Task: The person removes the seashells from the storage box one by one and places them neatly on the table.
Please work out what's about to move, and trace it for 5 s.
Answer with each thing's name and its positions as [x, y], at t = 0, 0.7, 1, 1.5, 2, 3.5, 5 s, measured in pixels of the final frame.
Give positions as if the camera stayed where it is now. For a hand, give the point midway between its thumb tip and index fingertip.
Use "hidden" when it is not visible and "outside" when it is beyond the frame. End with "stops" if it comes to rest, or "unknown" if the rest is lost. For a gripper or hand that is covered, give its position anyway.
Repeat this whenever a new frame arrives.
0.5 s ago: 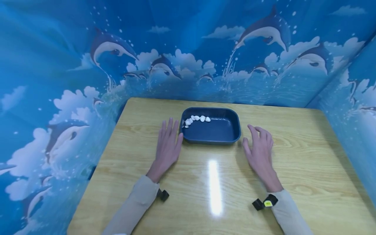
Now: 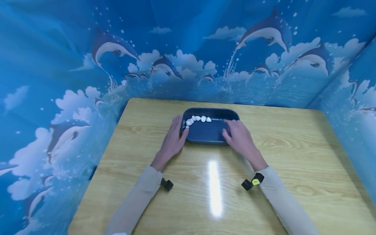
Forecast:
white seashell: [209, 119] [208, 119] [209, 120] [207, 128] [208, 130] stops
right hand: [223, 126] [207, 120] [207, 122] [209, 130] [208, 129] [208, 132] [207, 133]

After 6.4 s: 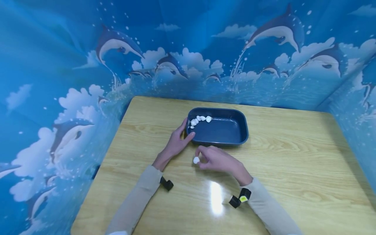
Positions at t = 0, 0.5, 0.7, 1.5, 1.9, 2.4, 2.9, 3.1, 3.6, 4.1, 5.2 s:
white seashell: [209, 119] [209, 119] [209, 119] [209, 119] [209, 119] [209, 119] [208, 120] [208, 121] [210, 125] [213, 130] [211, 133]
right hand: [197, 161] [194, 160] [193, 159] [194, 159] [206, 140] [209, 122] [207, 122] [207, 123] [211, 130] [215, 129] [210, 133]

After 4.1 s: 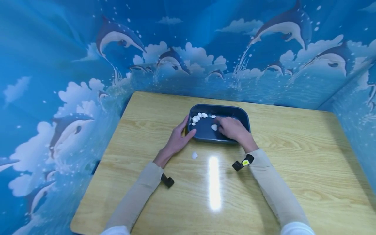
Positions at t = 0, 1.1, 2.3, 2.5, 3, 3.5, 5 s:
white seashell: [214, 127] [213, 130] [212, 130] [213, 129] [213, 128] [212, 139] [205, 157]
right hand: [216, 127] [212, 130] [212, 130] [213, 129] [214, 129] [212, 139] [205, 157]

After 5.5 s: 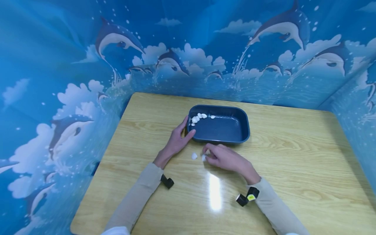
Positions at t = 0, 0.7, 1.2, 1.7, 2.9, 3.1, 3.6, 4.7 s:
white seashell: [204, 116] [204, 116] [204, 116] [204, 116] [207, 126] [207, 126] [207, 127] [209, 129]
right hand: [204, 157] [207, 134] [206, 124] [204, 118] [209, 127] [207, 125] [207, 127] [209, 129]

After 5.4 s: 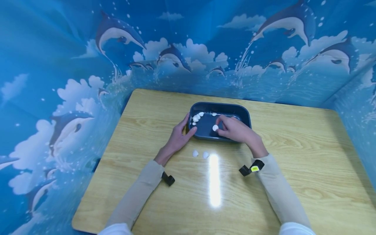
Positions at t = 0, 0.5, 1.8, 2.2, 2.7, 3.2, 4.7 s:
white seashell: [216, 128] [218, 136] [214, 156] stops
white seashell: [201, 114] [201, 114] [201, 114] [201, 114] [201, 114] [201, 114] [204, 126]
right hand: [215, 128] [218, 137] [214, 157] [213, 155] [210, 130] [199, 119] [203, 125]

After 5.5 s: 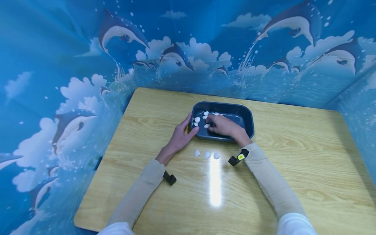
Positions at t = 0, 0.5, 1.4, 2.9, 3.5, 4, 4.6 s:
white seashell: [207, 126] [208, 127] [209, 128] [221, 138] [224, 155] stops
right hand: [206, 126] [208, 127] [208, 128] [221, 139] [225, 156] stops

